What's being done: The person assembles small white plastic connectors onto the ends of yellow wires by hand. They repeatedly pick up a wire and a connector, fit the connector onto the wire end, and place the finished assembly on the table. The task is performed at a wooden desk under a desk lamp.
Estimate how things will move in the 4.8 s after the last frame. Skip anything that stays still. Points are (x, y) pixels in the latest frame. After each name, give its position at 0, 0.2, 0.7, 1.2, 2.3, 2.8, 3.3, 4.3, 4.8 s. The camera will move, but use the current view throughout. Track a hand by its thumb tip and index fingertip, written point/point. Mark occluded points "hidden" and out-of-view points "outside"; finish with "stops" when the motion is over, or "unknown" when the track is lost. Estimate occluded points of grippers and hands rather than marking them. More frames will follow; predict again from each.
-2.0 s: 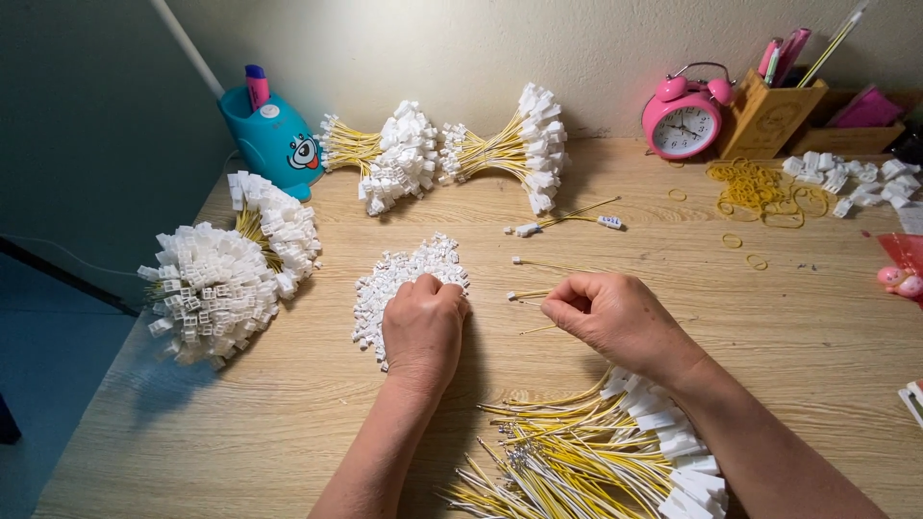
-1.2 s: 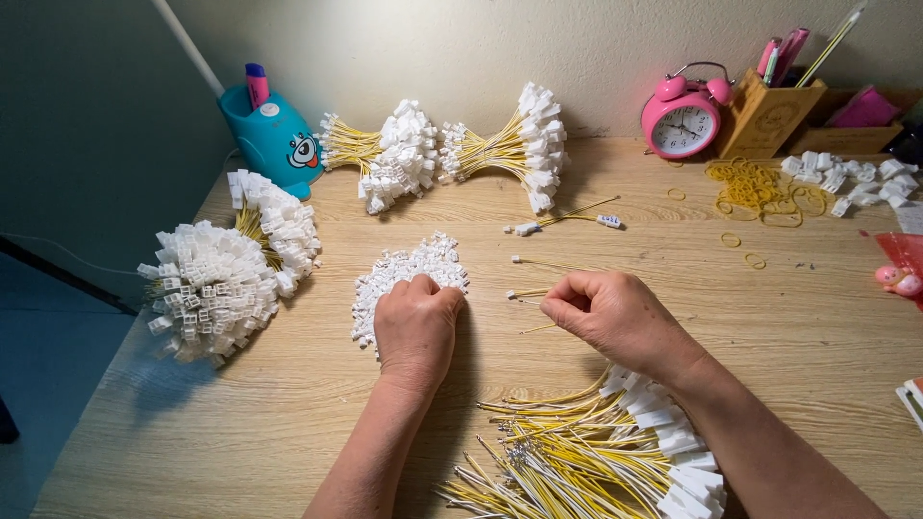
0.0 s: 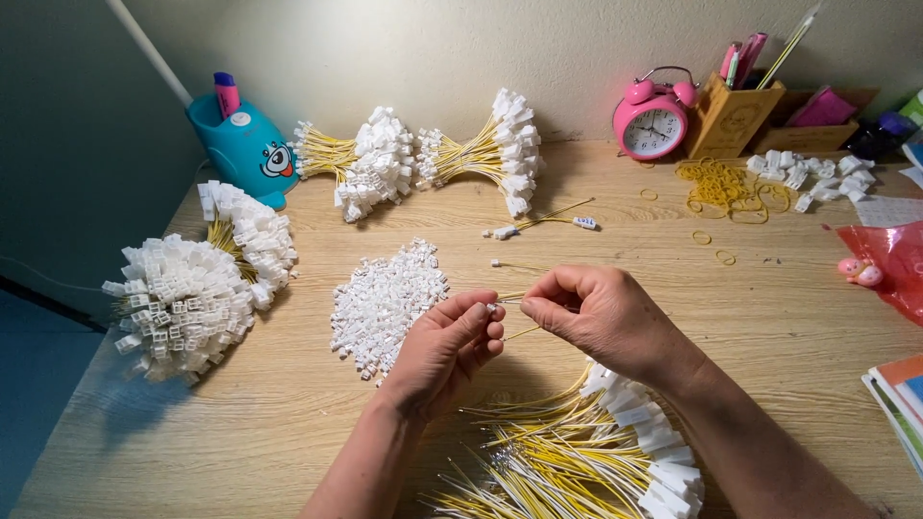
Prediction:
small white plastic connector: (492, 307) (489, 308) (492, 306) (495, 307) (499, 313) (502, 319) (504, 318) (512, 297) (516, 302)
yellow and white wire pair with white plug: (529, 313) (528, 313) (529, 314) (533, 315) (545, 311) (549, 312) (548, 313) (565, 292) (561, 296)
left hand: (483, 306)/(493, 297) (480, 305)/(494, 297) (483, 306)/(490, 295) (487, 311)/(491, 298) (495, 317)/(492, 298) (497, 323)/(492, 302) (497, 321)/(492, 304) (507, 300)/(503, 283) (509, 305)/(505, 287)
right hand: (528, 309)/(524, 312) (526, 312)/(522, 315) (526, 312)/(522, 318) (529, 312)/(528, 319) (534, 316)/(533, 320) (532, 318)/(535, 324) (531, 318)/(534, 324) (551, 303)/(552, 305) (543, 306)/(542, 308)

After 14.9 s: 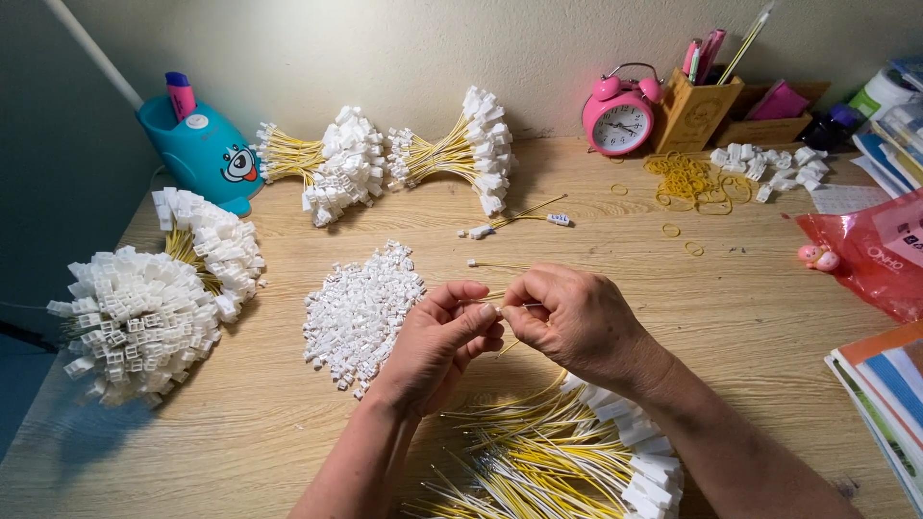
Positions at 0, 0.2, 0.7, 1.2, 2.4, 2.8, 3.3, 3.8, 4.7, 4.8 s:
yellow and white wire pair with white plug: (531, 306) (532, 300) (516, 302) (507, 305) (516, 292) stops
left hand: (490, 310)/(485, 291) (485, 304)/(479, 288) (473, 297)/(470, 286) (474, 293)/(470, 285) (476, 297)/(473, 287) (475, 296)/(472, 286) (481, 300)/(477, 289) stops
right hand: (507, 311)/(517, 315) (505, 304)/(507, 304) (503, 304)/(503, 304) (496, 312)/(499, 313) (505, 294)/(514, 296) (505, 295)/(513, 298) (507, 300)/(515, 302) stops

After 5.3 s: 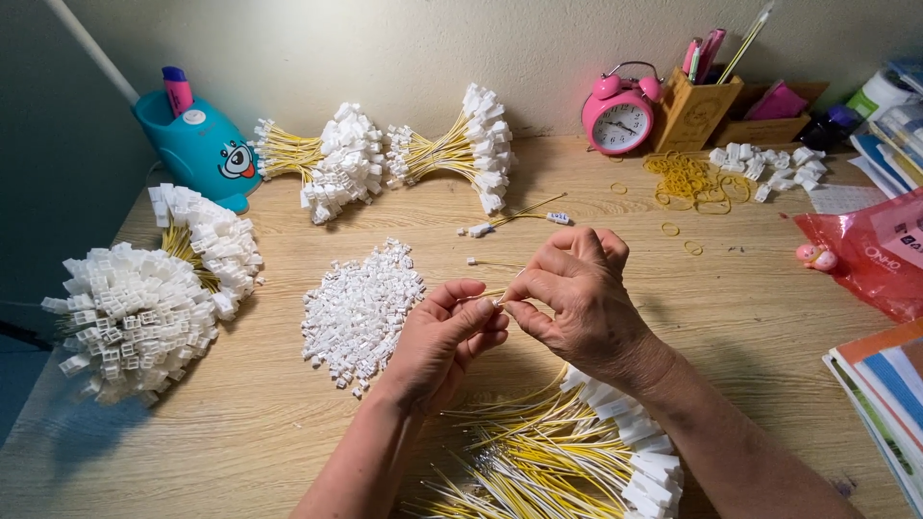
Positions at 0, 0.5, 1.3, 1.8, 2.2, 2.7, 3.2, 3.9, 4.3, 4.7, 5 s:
small white plastic connector: (496, 301) (494, 302) hidden hidden (523, 227) (523, 227) (523, 227) (523, 227) (523, 227) (523, 227) (511, 230)
yellow and white wire pair with white plug: (522, 288) (517, 293) (522, 289) (543, 269) (551, 253) (551, 253) (551, 253) (551, 253) (551, 253) (551, 253) (535, 244)
yellow and white wire pair with white plug: hidden hidden (523, 292) (523, 292) (523, 292) (523, 292) (523, 292) (523, 292) (523, 292) (539, 303) (539, 302)
yellow and white wire pair with white plug: hidden hidden (557, 378) (557, 378) (557, 378) (554, 352) (549, 326) (529, 277) (532, 333) stops
left hand: (485, 303)/(481, 289) (486, 302)/(480, 288) (469, 296)/(462, 281) (463, 290)/(456, 275) (456, 286)/(454, 269) (501, 311)/(507, 295) (538, 328)/(540, 316) (474, 294)/(478, 307) (476, 324)/(473, 339) stops
right hand: (506, 301)/(517, 307) (501, 302)/(514, 308) (561, 288)/(554, 289) (568, 274)/(562, 270) (561, 329)/(564, 324) (580, 340)/(573, 334) (558, 321)/(579, 329) (592, 260)/(590, 255) (566, 328)/(583, 331) (580, 258)/(585, 265) (560, 251)/(569, 256)

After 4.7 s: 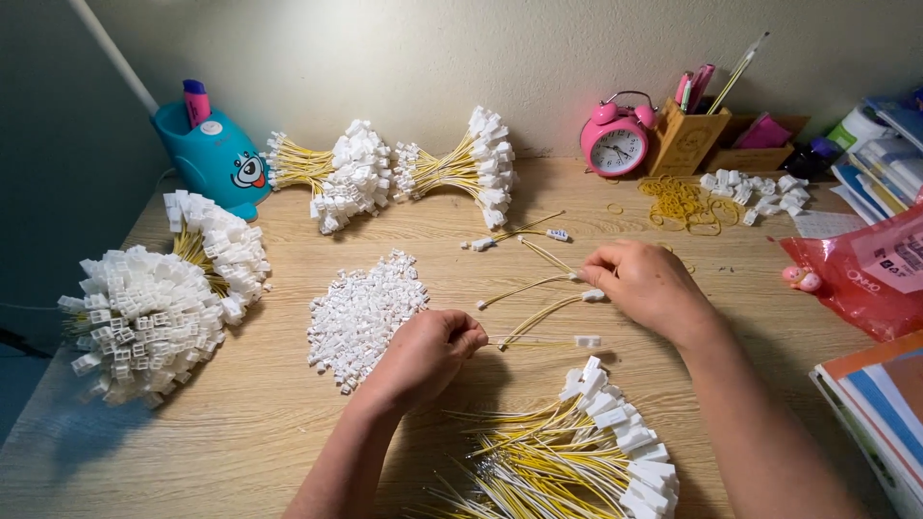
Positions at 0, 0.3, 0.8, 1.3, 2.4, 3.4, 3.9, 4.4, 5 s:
small white plastic connector: (521, 239) (515, 242) (498, 247) (479, 251) stops
yellow and white wire pair with white plug: (551, 258) (541, 255) (522, 260) (504, 266) (519, 271) stops
yellow and white wire pair with white plug: (525, 287) (524, 286) (512, 300) (509, 271) (533, 275) stops
yellow and white wire pair with white plug: (541, 313) (540, 313) (523, 319) (510, 277) (532, 278) stops
yellow and white wire pair with white plug: (537, 342) (536, 343) (538, 345) (535, 340) (511, 318) (512, 315) (512, 316) (513, 321) (507, 328)
left hand: (484, 337)/(481, 350) (482, 337)/(481, 351) (481, 339)/(478, 352) (483, 335)/(481, 348) (485, 321)/(483, 323) (495, 326)/(494, 324) (499, 324)/(494, 312) (508, 323)/(505, 316) (416, 289)/(419, 280)
right hand: (580, 271)/(585, 278) (561, 265)/(569, 270) (533, 308)/(539, 297) (520, 292)/(516, 297) (509, 319)/(507, 325) (514, 318)/(513, 324) (513, 318)/(515, 326) (509, 324)/(513, 333) (507, 332)/(508, 337)

